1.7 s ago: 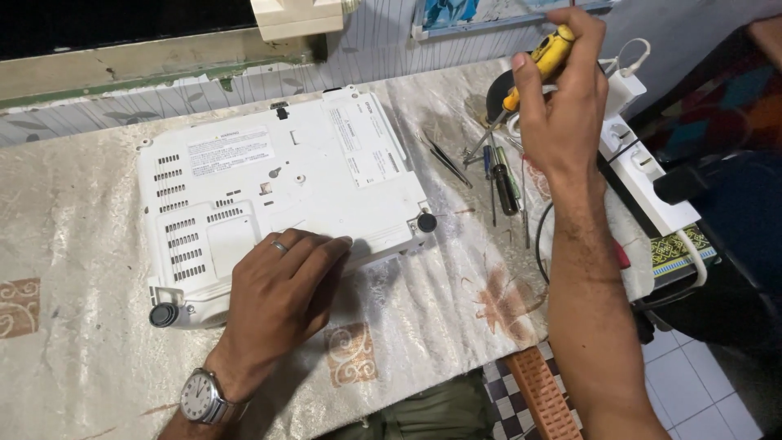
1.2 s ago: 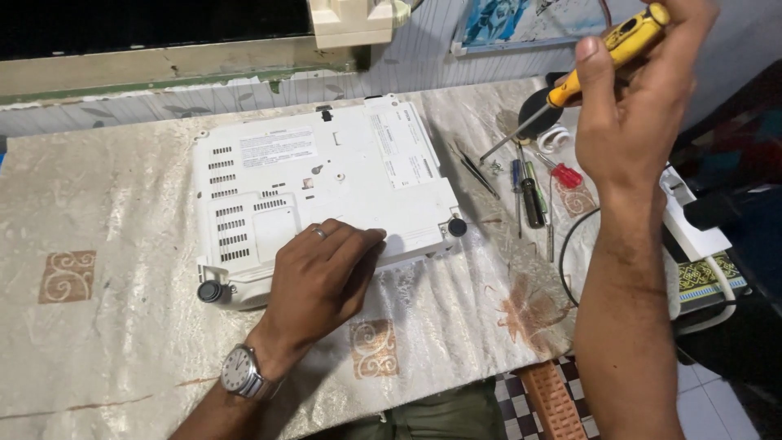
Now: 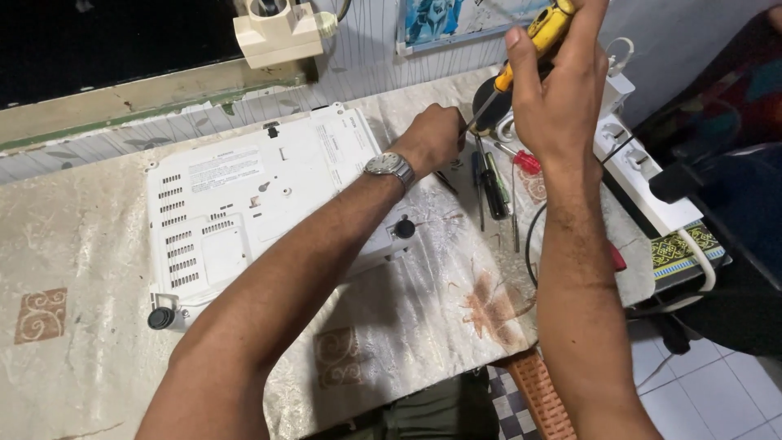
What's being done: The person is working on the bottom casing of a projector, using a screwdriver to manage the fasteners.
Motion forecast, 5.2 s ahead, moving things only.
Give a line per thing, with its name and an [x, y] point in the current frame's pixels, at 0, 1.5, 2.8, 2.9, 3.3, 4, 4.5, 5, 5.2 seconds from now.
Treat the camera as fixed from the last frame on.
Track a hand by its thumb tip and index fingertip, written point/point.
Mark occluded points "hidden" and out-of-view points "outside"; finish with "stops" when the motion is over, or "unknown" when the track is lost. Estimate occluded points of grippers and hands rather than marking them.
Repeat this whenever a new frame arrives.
yellow-handled screwdriver: [513, 67] [358, 33] [228, 41] [215, 57] [195, 85] [205, 106] [189, 123] [210, 126] [210, 122]
small metal screw: hidden [209, 152] [179, 175] [182, 183] [183, 190] hidden hidden hidden hidden
left hand: [450, 143]/[457, 151] [206, 155]/[214, 139] [208, 164]/[228, 135] [216, 172]/[242, 145] [226, 175]/[253, 156] [249, 173]/[262, 165] [242, 177]/[258, 167] [257, 176]/[263, 181] [254, 175]/[261, 175]
right hand: [518, 29]/outside outside outside outside [168, 39]/outside [184, 115]/[180, 52] [175, 111]/[156, 74] [188, 125]/[214, 82] [182, 136]/[244, 93]

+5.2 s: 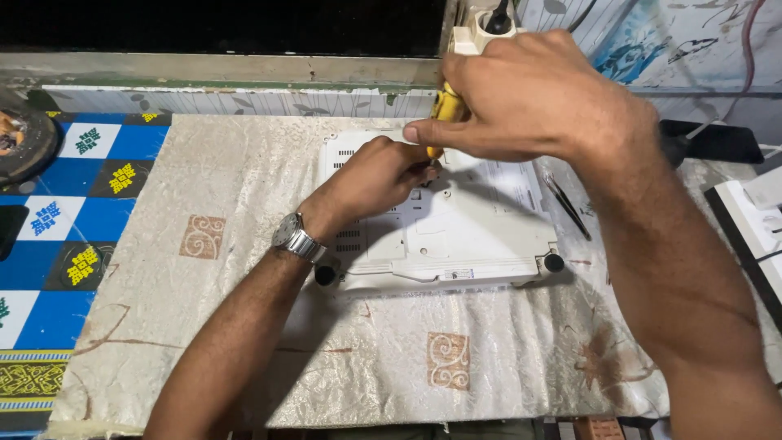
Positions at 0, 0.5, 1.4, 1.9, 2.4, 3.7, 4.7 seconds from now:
yellow-handled screwdriver: [441, 120] [447, 127] [440, 123] [443, 121] [436, 110] [683, 165] [570, 98]
left hand: [433, 172]/[432, 172] [433, 167]/[425, 180] [435, 173]/[413, 182] [429, 172]/[414, 180] [425, 172]/[418, 182] [469, 216]/[465, 202] [431, 198]/[431, 185]
right hand: [419, 127]/[476, 101] [423, 115]/[457, 89] [437, 129]/[453, 102] [435, 134]/[450, 113] [436, 123]/[446, 90] [707, 137]/[753, 110] [616, 53]/[628, 54]

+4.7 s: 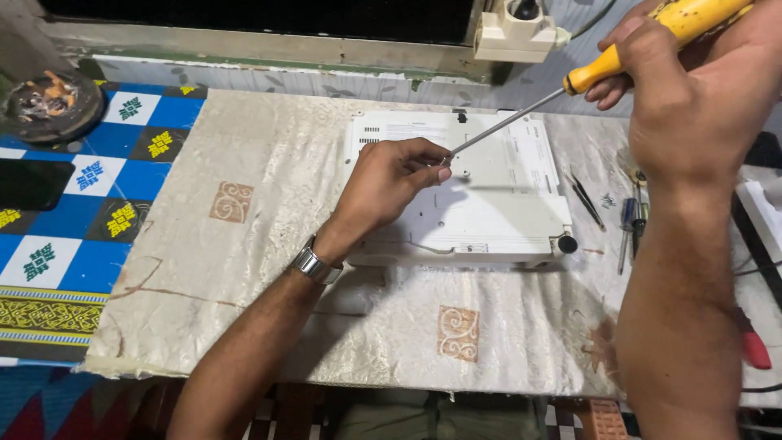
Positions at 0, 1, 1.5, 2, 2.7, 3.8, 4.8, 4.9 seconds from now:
yellow-handled screwdriver: [589, 75] [454, 38] [421, 47] [401, 50] [366, 61] [342, 83] [339, 88] [329, 88]
small metal screw: [446, 159] [348, 127] [344, 131] [336, 133] [329, 151] hidden hidden hidden
left hand: [450, 172]/[450, 161] [354, 137]/[370, 132] [352, 140]/[366, 133] [348, 141]/[355, 132] [324, 149]/[335, 134] [339, 156]/[341, 161] [349, 169]/[355, 169] [348, 168]/[357, 170]
right hand: [636, 32]/[647, 33] outside outside [402, 10]/[429, 3] [354, 20]/[371, 13] [324, 76]/[367, 49] [317, 76]/[348, 60] [320, 76]/[329, 60]

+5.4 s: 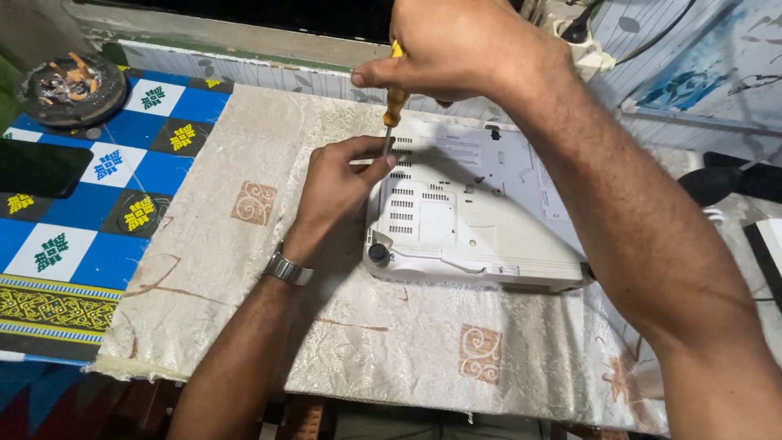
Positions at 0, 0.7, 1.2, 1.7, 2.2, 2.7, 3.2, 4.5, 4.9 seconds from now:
yellow-handled screwdriver: [393, 104] [391, 102] [377, 109] [389, 104] [577, 93] [625, 182] [650, 234] [626, 233] [626, 233]
left hand: [395, 158]/[392, 142] [395, 148]/[388, 131] [385, 150]/[376, 154] [390, 155]/[388, 144] [383, 160]/[384, 150] [456, 178]/[405, 160] [459, 174]/[403, 159] [452, 187]/[393, 196] [453, 175]/[401, 167]
right hand: [354, 81]/[411, 101] [365, 88]/[411, 78] [368, 118]/[376, 76] [361, 110]/[398, 69] [582, 120]/[609, 81] [634, 199]/[641, 190] [634, 256]/[649, 242] [603, 236]/[585, 230] [605, 254]/[600, 239]

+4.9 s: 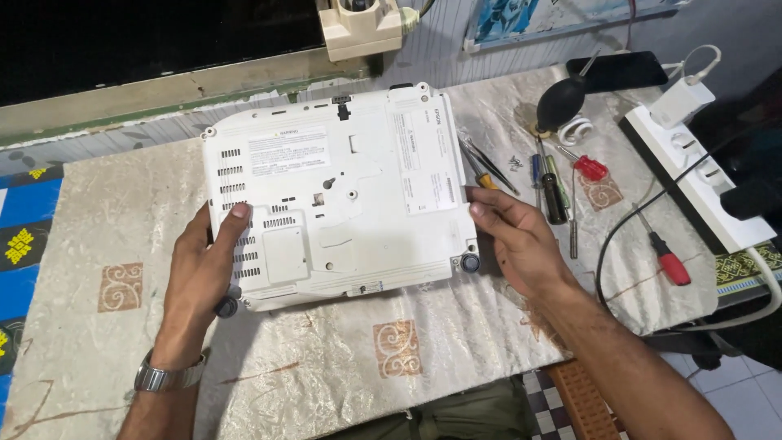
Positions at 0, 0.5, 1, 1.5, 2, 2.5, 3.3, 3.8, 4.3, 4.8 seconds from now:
white projector: [340, 198] [331, 197] [324, 195] [330, 203] [334, 221] stops
left hand: [265, 196]/[235, 198] [244, 203]/[222, 186] [225, 204]/[222, 187] [232, 209]/[237, 197] [239, 216]/[243, 230] [238, 218]/[226, 241] [216, 215]/[212, 225] stops
right hand: [472, 208]/[468, 193] [468, 224]/[469, 201] [465, 235]/[467, 200] [469, 230]/[465, 196] [461, 217]/[450, 203] [500, 171]/[497, 166] [507, 174]/[512, 170] [475, 255]/[469, 246] [473, 253]/[469, 245] [506, 194]/[505, 193]

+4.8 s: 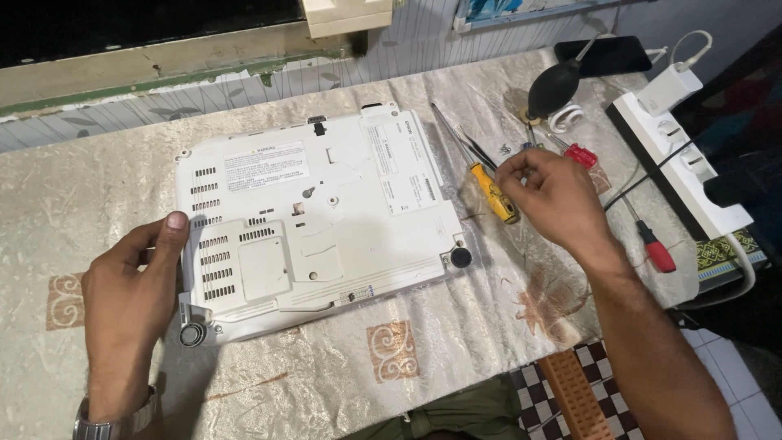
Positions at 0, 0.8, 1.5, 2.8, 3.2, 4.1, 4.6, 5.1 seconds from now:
yellow-handled screwdriver: [478, 171] [617, 113] [504, 192] [510, 207] [504, 218] [501, 204] [505, 198] [504, 207]
left hand: [177, 215]/[179, 229] [262, 231]/[248, 195] [465, 237]/[468, 229] [484, 234]/[485, 208] [445, 214]/[458, 189] [455, 237]/[473, 216] [484, 238]/[482, 218] [468, 234]/[477, 221]
right hand: [500, 184]/[498, 183] [651, 81]/[755, 19] [482, 197]/[536, 121] [551, 174]/[583, 149] [535, 188]/[564, 154] [489, 178]/[547, 119] [524, 196]/[564, 124] [535, 195]/[524, 132]

